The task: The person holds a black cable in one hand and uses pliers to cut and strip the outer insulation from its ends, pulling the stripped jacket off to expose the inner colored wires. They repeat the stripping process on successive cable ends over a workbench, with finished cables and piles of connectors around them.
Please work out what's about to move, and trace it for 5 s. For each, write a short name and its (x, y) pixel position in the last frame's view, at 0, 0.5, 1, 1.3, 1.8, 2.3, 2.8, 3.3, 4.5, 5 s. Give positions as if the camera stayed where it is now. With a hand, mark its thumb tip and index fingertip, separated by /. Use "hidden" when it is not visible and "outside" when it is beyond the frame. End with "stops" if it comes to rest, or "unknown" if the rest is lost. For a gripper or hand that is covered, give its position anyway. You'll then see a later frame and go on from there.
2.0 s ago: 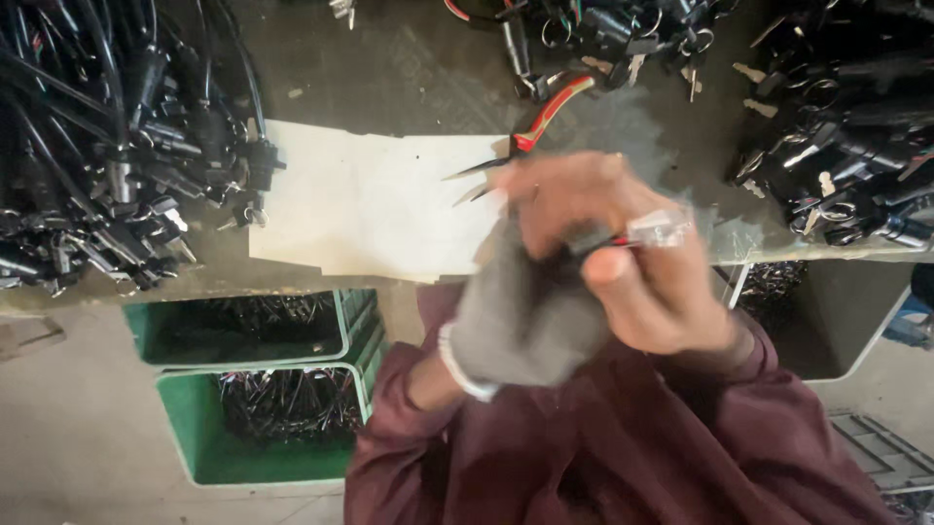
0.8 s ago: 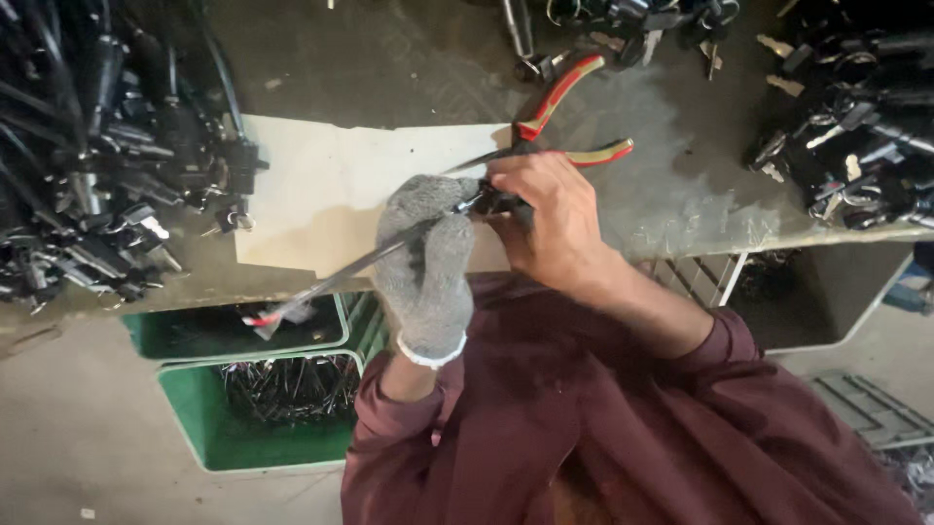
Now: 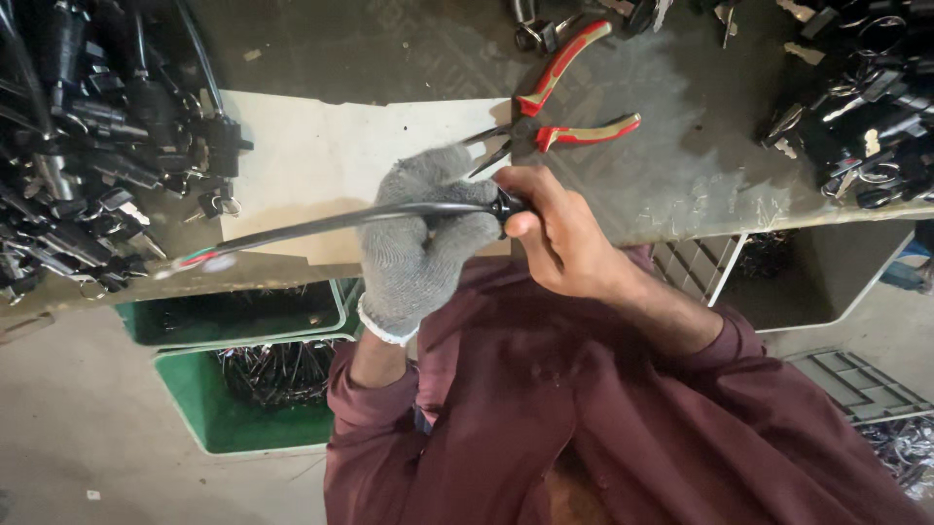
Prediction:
red and yellow needle-nose pliers: (537, 125) (537, 125) (537, 125) (537, 125) (574, 129) (530, 216) (521, 216) (542, 223) (522, 174) (529, 161)
black cable with key switch: (365, 217) (360, 306) (369, 277) (343, 137) (352, 138) (497, 128) (364, 142) (526, 116) (141, 112) hidden
left hand: (489, 218)/(476, 189) (507, 256)/(513, 210) (483, 272)/(490, 251) (487, 224)/(484, 158) (457, 248)/(474, 215) (471, 263)/(454, 196) (508, 265)/(440, 207) (483, 239)/(430, 201) (248, 192)/(142, 156) (495, 228)/(461, 171)
right hand: (510, 213)/(502, 181) (508, 229)/(491, 234) (479, 278)/(469, 277) (509, 191)/(508, 160) (542, 170)/(578, 107) (512, 222)/(521, 184) (511, 239)/(510, 182) (543, 230)/(549, 201) (483, 213)/(493, 114) unknown

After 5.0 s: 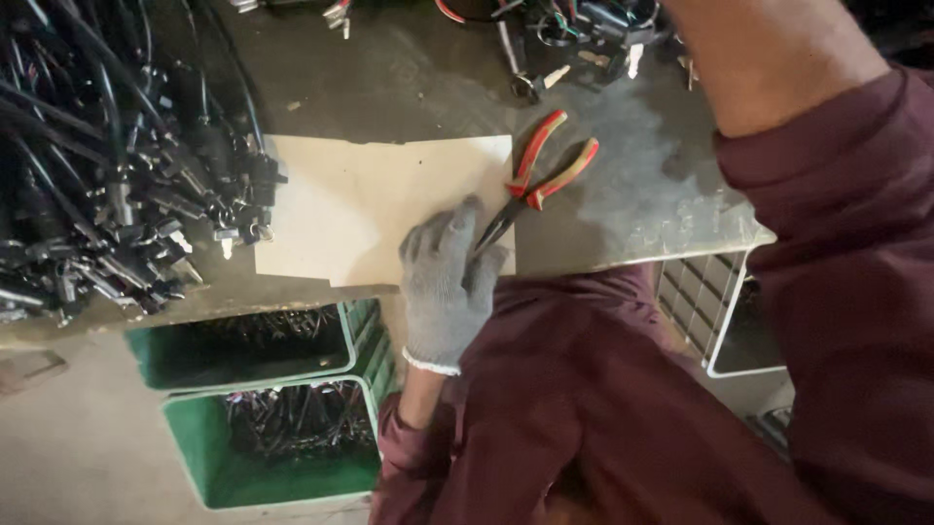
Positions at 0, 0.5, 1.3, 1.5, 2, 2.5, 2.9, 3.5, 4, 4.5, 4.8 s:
black cable with key switch: hidden (524, 104) (575, 193) (448, 290) (610, 286) (513, 272) (371, 252) (341, 244) (335, 250) (336, 253) (364, 305)
left hand: (499, 251)/(467, 199) (479, 266)/(449, 203) (507, 309)/(508, 267) (357, 281)/(409, 236) (574, 330)/(586, 294) (482, 273)/(532, 247) (456, 232)/(448, 211) (492, 233)/(468, 220) (478, 241)/(470, 210) (511, 265)/(505, 227) (507, 315)/(506, 276)

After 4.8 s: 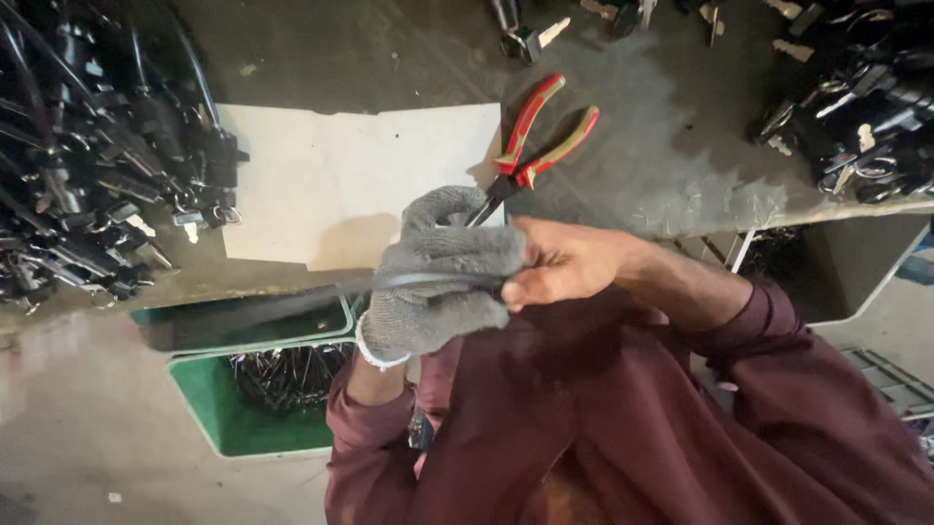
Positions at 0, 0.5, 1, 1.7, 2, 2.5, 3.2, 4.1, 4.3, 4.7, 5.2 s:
red and yellow needle-nose pliers: (521, 165) (521, 165) (563, 141) (530, 214) (523, 216) (542, 229) (524, 230) (514, 163) (516, 148) stops
black cable with key switch: (343, 292) (332, 118) (492, 110) (559, 138) (505, 128) (547, 130) (571, 166) (116, 152) hidden hidden hidden
left hand: (497, 303)/(496, 261) (481, 232)/(478, 187) (483, 237)/(463, 225) (493, 278)/(449, 186) (496, 266)/(433, 192) (487, 245)/(441, 209) (511, 291)/(472, 203) (213, 241)/(112, 190) (345, 206)/(231, 169) (508, 234)/(474, 165) (571, 255)/(518, 172)
right hand: (505, 283)/(507, 290) (502, 254)/(489, 194) (544, 180)/(553, 131) (493, 213)/(536, 189) (512, 231)/(515, 179) (535, 233)/(544, 200) (495, 228)/(508, 203) (479, 175)/(507, 79) unknown

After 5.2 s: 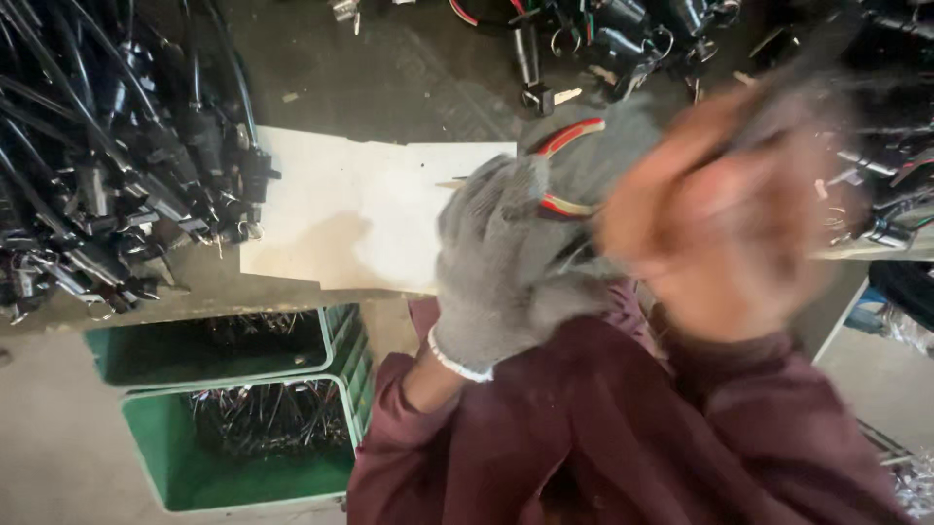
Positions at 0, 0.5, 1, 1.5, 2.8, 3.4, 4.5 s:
black cable with key switch: (730, 146) (607, 180) (462, 429) (388, 255) (405, 275) (355, 269) (359, 219)
left hand: (580, 280)/(537, 204) (549, 291)/(564, 278) (516, 247)/(509, 210) (450, 299)/(462, 277) (472, 269)/(456, 246) (486, 260)/(477, 234) (495, 267)/(498, 251)
right hand: (823, 133)/(726, 111) (663, 227)/(609, 257) (503, 433)/(481, 403) (508, 311)/(520, 264) (510, 273)/(486, 221) (500, 262)/(485, 227) (505, 269)/(502, 230)

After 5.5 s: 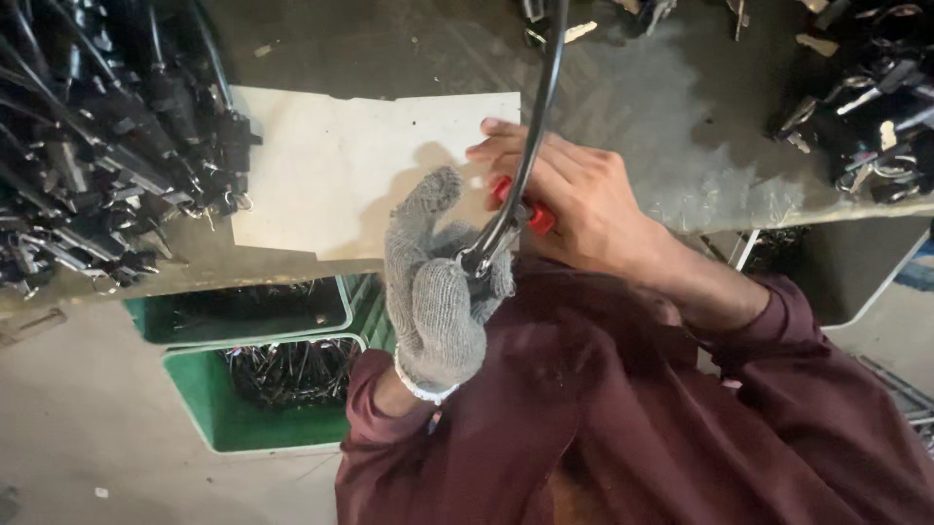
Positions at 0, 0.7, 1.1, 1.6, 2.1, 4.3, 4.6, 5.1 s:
red and yellow needle-nose pliers: (521, 206) (532, 206) (528, 214) (530, 217) (540, 227) (528, 121) stops
black cable with key switch: (539, 124) (548, 125) (566, 131) (506, 137) (527, 128) hidden hidden hidden
black cable with key switch: hidden hidden hidden hidden hidden (440, 50) (572, 97) (453, 362)
left hand: (448, 267)/(451, 189) (467, 265)/(441, 179) (467, 233)/(440, 171) (504, 264)/(437, 211) (474, 235)/(442, 209) (515, 189)/(455, 132) (561, 258)/(564, 244) (478, 211)/(493, 188)
right hand: (511, 222)/(522, 185) (509, 221)/(525, 178) (494, 227)/(531, 198) (524, 238)/(531, 190) (529, 242)/(538, 208) outside (642, 63)/(553, 62) (508, 373)/(472, 337)

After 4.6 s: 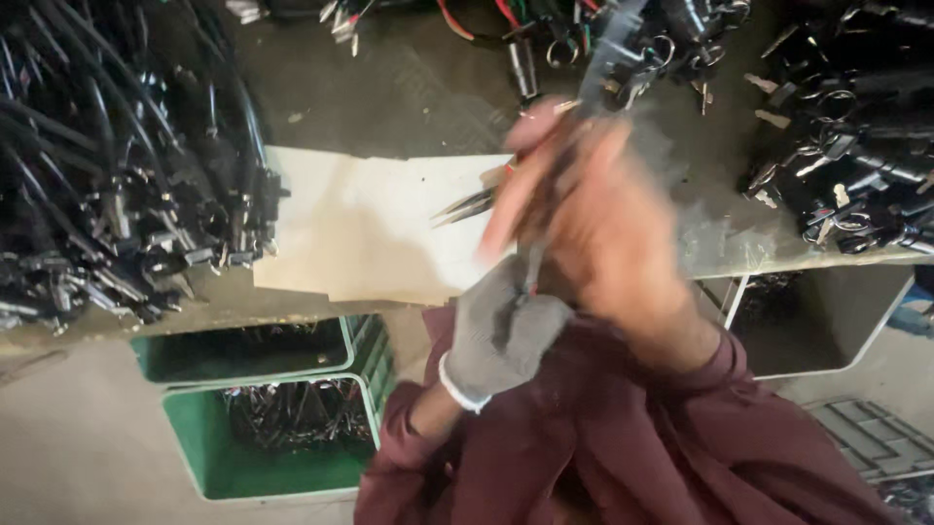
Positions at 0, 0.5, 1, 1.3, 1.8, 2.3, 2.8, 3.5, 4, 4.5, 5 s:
red and yellow needle-nose pliers: (511, 184) (511, 184) (511, 184) (511, 184) (511, 184) (511, 184) (511, 184) (511, 184) (511, 184) (511, 184) (532, 193)
black cable with key switch: (562, 168) (457, 400) (436, 301) (640, 339) (414, 223) (352, 321) (350, 297) (342, 283) (344, 259) (376, 185) (399, 170)
left hand: (555, 305)/(558, 291) (480, 262)/(493, 242) (500, 322)/(512, 308) (598, 366)/(606, 352) (452, 259)/(456, 233) (481, 278)/(458, 261) (498, 274)/(477, 271) (489, 268)/(461, 234) (491, 292)/(490, 245) (487, 265)/(493, 251) (441, 267)/(448, 244)
right hand: (615, 149)/(544, 143) (506, 410)/(474, 376) (525, 326)/(546, 272) (881, 251)/(773, 369) (481, 266)/(478, 212) (505, 266)/(480, 232) (504, 271)/(483, 230) (499, 268)/(488, 253) (497, 276)/(503, 275) (499, 274)/(481, 236) (520, 218)/(537, 160)

